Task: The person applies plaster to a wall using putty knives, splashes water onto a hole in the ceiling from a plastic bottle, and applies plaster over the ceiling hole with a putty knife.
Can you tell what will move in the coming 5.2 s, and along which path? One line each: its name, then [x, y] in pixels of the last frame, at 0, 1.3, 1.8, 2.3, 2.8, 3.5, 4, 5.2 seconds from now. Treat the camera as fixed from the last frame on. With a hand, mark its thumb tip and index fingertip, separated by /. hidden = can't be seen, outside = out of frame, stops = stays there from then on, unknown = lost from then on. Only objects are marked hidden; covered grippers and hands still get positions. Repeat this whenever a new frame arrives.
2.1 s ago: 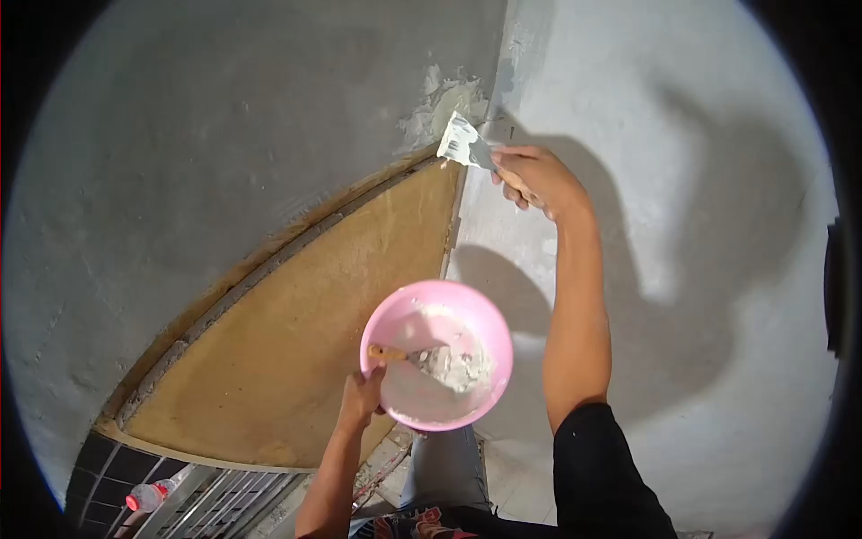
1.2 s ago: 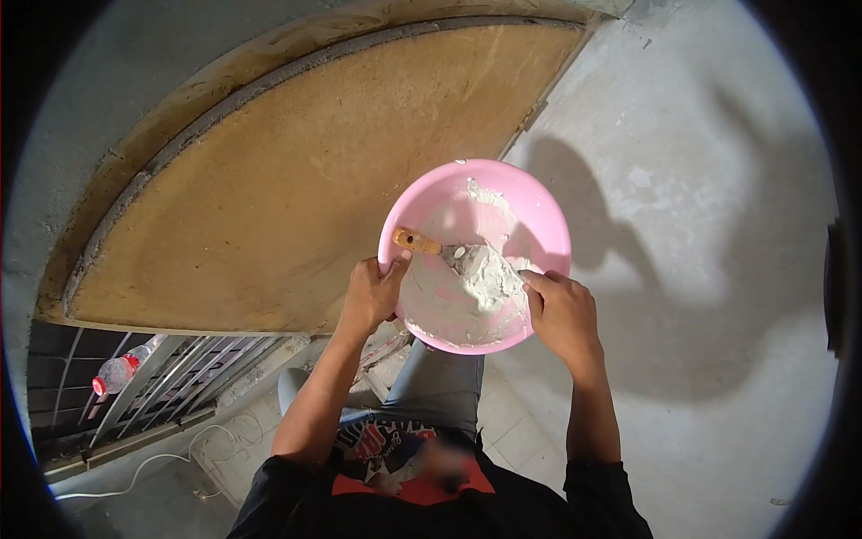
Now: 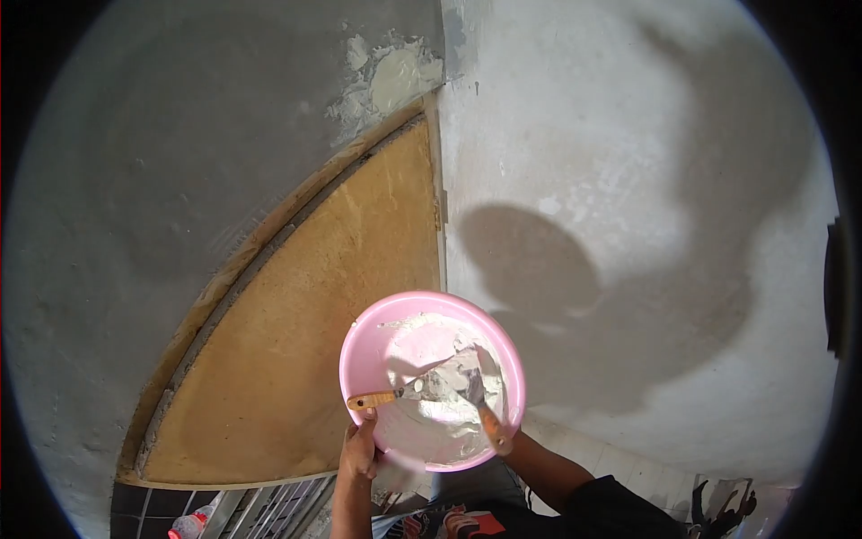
wooden-handled putty knife: [478, 400] [462, 412] [480, 402] [477, 414] [450, 403] [441, 412] [474, 298] [410, 76]
right hand: [450, 394]/[449, 389] [479, 427]/[476, 409] [497, 417]/[489, 403] [497, 418]/[487, 412] [476, 396]/[453, 400] [467, 408]/[445, 403] [484, 317]/[485, 294] [407, 142]/[422, 74]

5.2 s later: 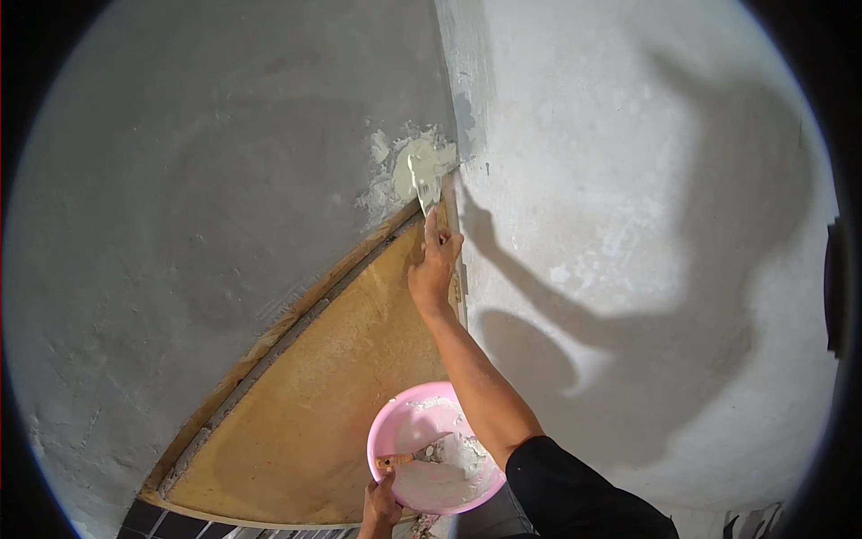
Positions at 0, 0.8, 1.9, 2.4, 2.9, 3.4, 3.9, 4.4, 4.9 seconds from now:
pink plastic basin: [438, 447] [436, 449] [427, 453] [419, 456] [414, 461] stops
wooden-handled putty knife: [427, 209] [447, 221] [467, 186] [445, 237] [464, 204] [445, 217] [484, 164] [486, 170] [474, 176]
narrow wooden-handled putty knife: [415, 454] [411, 456] [399, 461] [391, 465] [387, 470] stops
left hand: [391, 471]/[398, 468] [388, 470]/[393, 466] [374, 477]/[383, 474] [369, 480]/[377, 476] [364, 487]/[372, 482] [365, 483]/[374, 478] [365, 482]/[374, 478] [361, 479]/[370, 477] [358, 478]/[367, 476]
right hand: [425, 259]/[435, 210] [440, 258]/[449, 217] [464, 218]/[467, 185] [446, 260]/[448, 229] [460, 209]/[460, 187] [446, 237]/[452, 213] [486, 171]/[487, 169] [486, 163]/[485, 169] [475, 170]/[474, 176]

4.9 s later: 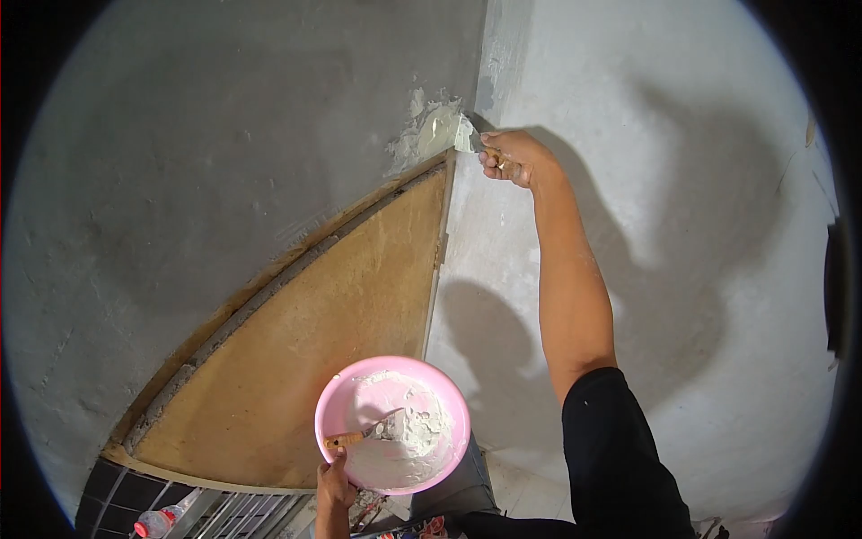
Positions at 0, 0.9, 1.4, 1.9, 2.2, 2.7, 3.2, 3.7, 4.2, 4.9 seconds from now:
wooden-handled putty knife: [482, 144] [470, 144] [466, 142] [461, 148] [456, 152] [462, 177] [468, 171] [454, 178] [473, 168] [417, 187]
right hand: [484, 138]/[483, 144] [475, 135]/[474, 140] [471, 134]/[472, 138] [463, 136]/[461, 141] [458, 141]/[455, 143] [467, 165]/[459, 167] [467, 162]/[464, 163] [453, 168]/[450, 170] [479, 157]/[466, 158] [414, 194]/[423, 170]

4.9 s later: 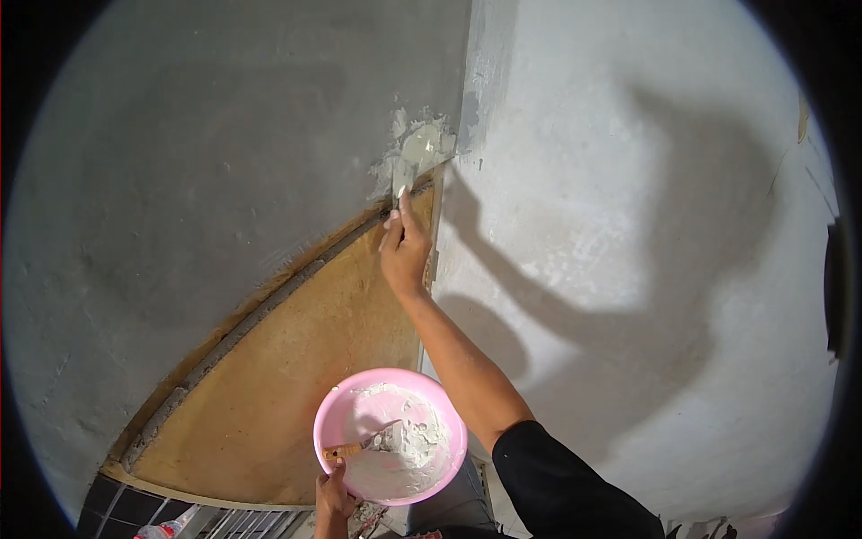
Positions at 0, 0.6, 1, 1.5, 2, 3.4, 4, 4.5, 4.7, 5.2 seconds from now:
pink plastic basin: [391, 437] [389, 437] [388, 438] [392, 437] [384, 437] [353, 439] [357, 438] [357, 441] [357, 442] [347, 467]
wooden-handled putty knife: [400, 205] [430, 181] [417, 220] [419, 215] [458, 256] [411, 466] [399, 478] [379, 475] [382, 479] [422, 477]
narrow wooden-handled putty knife: [364, 445] [362, 445] [360, 445] [362, 444] [358, 445] [340, 448] [344, 451] [342, 451] [343, 451] [332, 475]
left hand: [340, 459]/[347, 457] [339, 459]/[345, 456] [337, 460]/[344, 457] [338, 460]/[345, 458] [338, 462]/[344, 455] [338, 469]/[350, 481] [339, 471]/[350, 474] [334, 468]/[351, 473] [334, 469]/[351, 475] [318, 493]/[335, 502]
right hand: [398, 213]/[404, 187] [428, 199]/[429, 177] [415, 235]/[416, 212] [419, 229]/[418, 210] [466, 256]/[451, 247] [422, 478]/[422, 471] [402, 481]/[398, 484] [390, 478]/[386, 472] [385, 485]/[385, 483] [431, 474]/[425, 481]

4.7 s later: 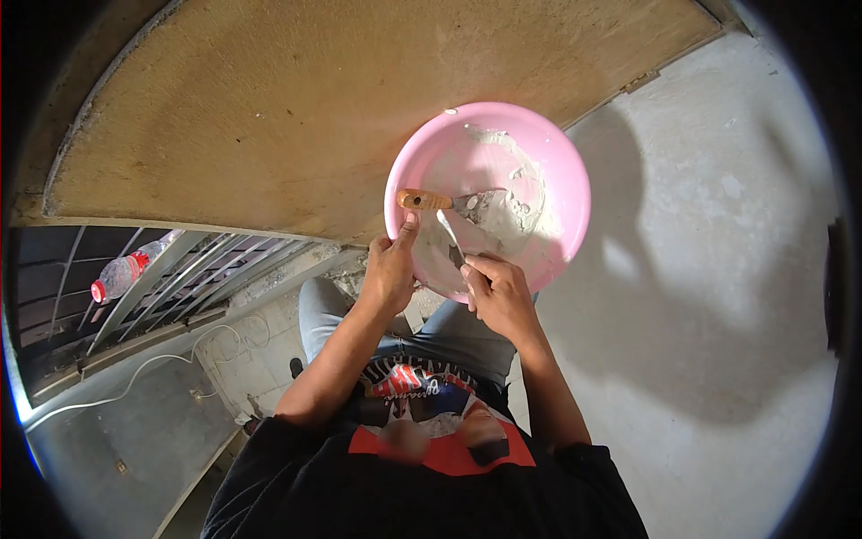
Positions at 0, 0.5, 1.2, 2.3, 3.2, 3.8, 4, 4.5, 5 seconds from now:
pink plastic basin: [488, 203] [442, 230] [413, 278] [412, 282] [429, 317] stops
wooden-handled putty knife: [465, 256] [518, 290] [486, 277] [486, 270] [486, 263] [492, 264] stops
narrow wooden-handled putty knife: [453, 202] [407, 227] [393, 260] [383, 268] [325, 281] stops
red plastic scraper: hidden hidden hidden hidden [293, 312] [351, 300] [395, 280] [434, 272] [407, 287]
left hand: [409, 212]/[424, 227] [365, 232]/[378, 248] [362, 246]/[361, 245] [336, 252]/[342, 279] [267, 328]/[260, 314] [314, 314]/[305, 290] [358, 289]/[329, 254] [389, 262]/[397, 244] [360, 284]/[368, 267]
right hand: [465, 269]/[463, 262] [532, 293]/[517, 297] [495, 278]/[488, 290] [507, 271]/[497, 285] [507, 267]/[503, 282] [516, 275]/[511, 286] [525, 278]/[515, 289] [532, 280]/[510, 275] [531, 280]/[506, 274]

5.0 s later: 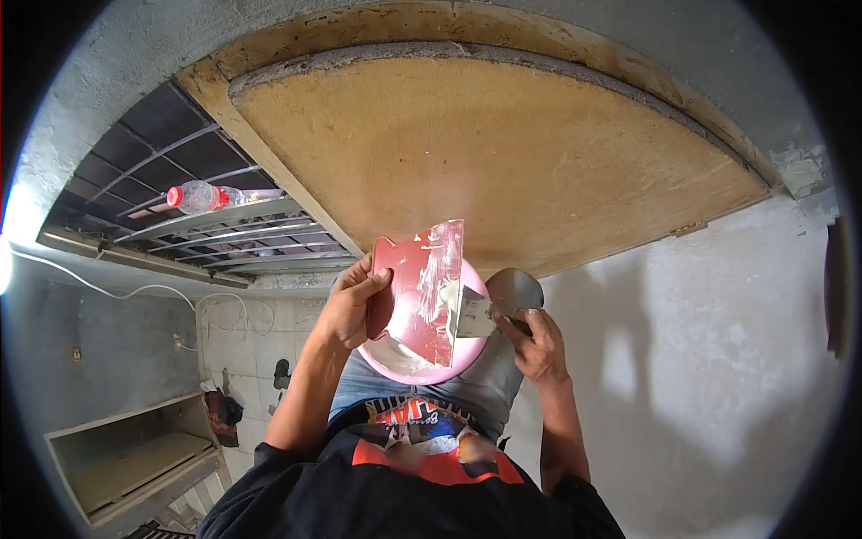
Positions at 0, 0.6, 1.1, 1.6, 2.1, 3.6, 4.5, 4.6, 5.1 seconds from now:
pink plastic basin: [422, 323] [422, 323] [422, 323] [422, 323] [422, 323] [327, 292] [329, 307] stops
wooden-handled putty knife: [493, 318] [438, 341] [380, 321] stops
red plastic scraper: [418, 291] [483, 276] [557, 254] [759, 232] [774, 223] [753, 120] [783, 214] [784, 214] [773, 197]
left hand: [385, 273]/[395, 264] [444, 270]/[455, 260] [432, 264]/[451, 263] [292, 234]/[296, 236] [302, 247]/[314, 246] [321, 275]/[327, 280] stops
right hand: [517, 332]/[498, 317] [435, 339]/[454, 305] [584, 319]/[585, 283] [770, 261]/[772, 252] [787, 237]/[787, 226] [719, 117]/[749, 115] [784, 225]/[778, 220] [785, 226]/[778, 218] [774, 213]/[764, 206]

